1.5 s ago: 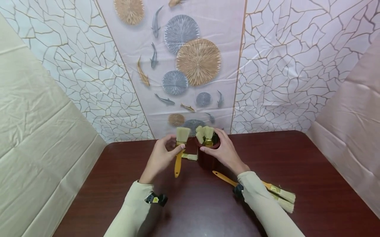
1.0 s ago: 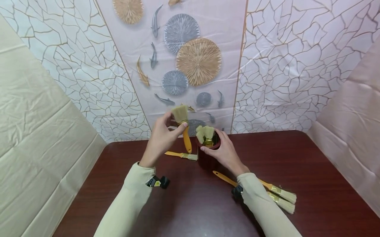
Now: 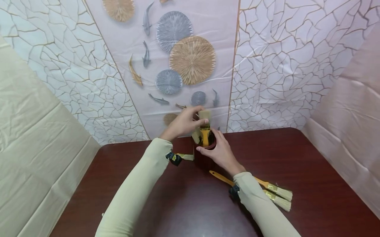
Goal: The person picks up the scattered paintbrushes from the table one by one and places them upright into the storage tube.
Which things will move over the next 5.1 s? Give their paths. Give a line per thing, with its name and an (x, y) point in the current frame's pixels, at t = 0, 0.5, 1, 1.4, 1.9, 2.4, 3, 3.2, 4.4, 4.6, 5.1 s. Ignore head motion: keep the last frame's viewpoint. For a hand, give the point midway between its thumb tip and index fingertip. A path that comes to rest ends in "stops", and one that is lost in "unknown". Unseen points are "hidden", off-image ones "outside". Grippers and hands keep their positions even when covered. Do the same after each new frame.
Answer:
wide yellow-handled paintbrush: (205, 130) (209, 139) stops
narrow yellow-handled paintbrush: (180, 156) (180, 156) (180, 156) (180, 156) (180, 156) (176, 156) (168, 168) (169, 174) (178, 172) (179, 165) (179, 143)
left hand: (211, 116) (215, 130) (213, 123) (193, 125) (183, 139) (184, 155) (177, 164) (177, 167) (185, 161) (184, 153) (183, 132)

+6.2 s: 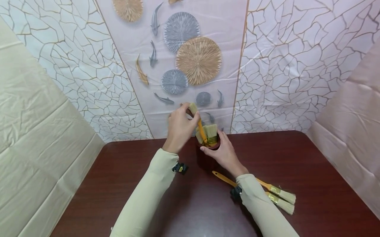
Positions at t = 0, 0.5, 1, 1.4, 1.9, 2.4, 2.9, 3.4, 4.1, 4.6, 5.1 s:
narrow yellow-handled paintbrush: (200, 123) (204, 136) (204, 139) (203, 140) hidden hidden hidden hidden hidden hidden hidden
yellow-handled paintbrush: (272, 197) (272, 197) (272, 197) (272, 197) (272, 197) (272, 197) (264, 192) (256, 187) (245, 169) (246, 167) (249, 164)
yellow-handled paintbrush: (270, 187) (270, 187) (270, 187) (270, 187) (270, 187) (270, 187) (263, 184) (254, 180) (238, 166) stops
dark red storage tube: (208, 154) (208, 154) (208, 154) (208, 154) (202, 157) (198, 160) stops
left hand: (201, 113) (205, 126) (209, 127) (202, 124) (194, 143) (202, 144) stops
right hand: (211, 136) (211, 136) (211, 136) (211, 136) (208, 138) (209, 138) (232, 167) (262, 182) (245, 166) (257, 162) (252, 161)

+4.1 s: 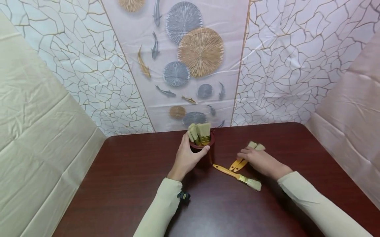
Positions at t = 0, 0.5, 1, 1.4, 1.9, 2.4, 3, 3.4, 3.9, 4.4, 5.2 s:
yellow-handled paintbrush: (246, 160) (248, 158) (250, 156) (255, 153) (252, 133) (237, 119) (209, 121) (199, 135) (194, 138) (194, 140) (195, 141)
right hand: (246, 158) (258, 154) (253, 153) (258, 150) (254, 125) (239, 108) (209, 111) (199, 127) (198, 139) (201, 138) (239, 169)

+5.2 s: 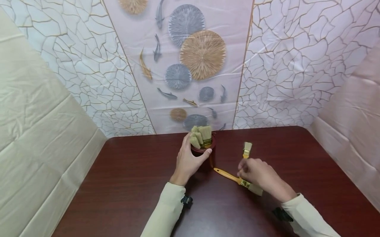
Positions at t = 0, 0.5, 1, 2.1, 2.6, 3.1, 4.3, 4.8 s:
yellow-handled paintbrush: (239, 180) (240, 177) (241, 169) (244, 171) (248, 161) (246, 144) (207, 136) (204, 143)
right hand: (240, 173) (247, 175) (247, 163) (248, 166) (251, 154) (246, 136) (209, 129) (207, 138)

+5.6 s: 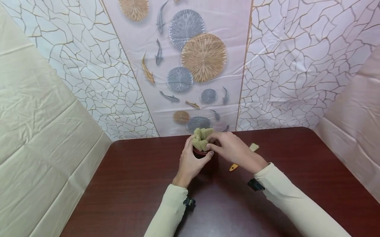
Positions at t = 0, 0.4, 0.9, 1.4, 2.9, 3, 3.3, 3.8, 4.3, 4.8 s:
yellow-handled paintbrush: (237, 164) (237, 164) (237, 164) (243, 157) (247, 140) (245, 136) (240, 131) (225, 127) (210, 124) (205, 137)
right hand: (210, 143) (234, 135) (252, 148) (251, 152) (252, 129) (251, 126) (246, 122) (233, 119) (215, 116) (211, 130)

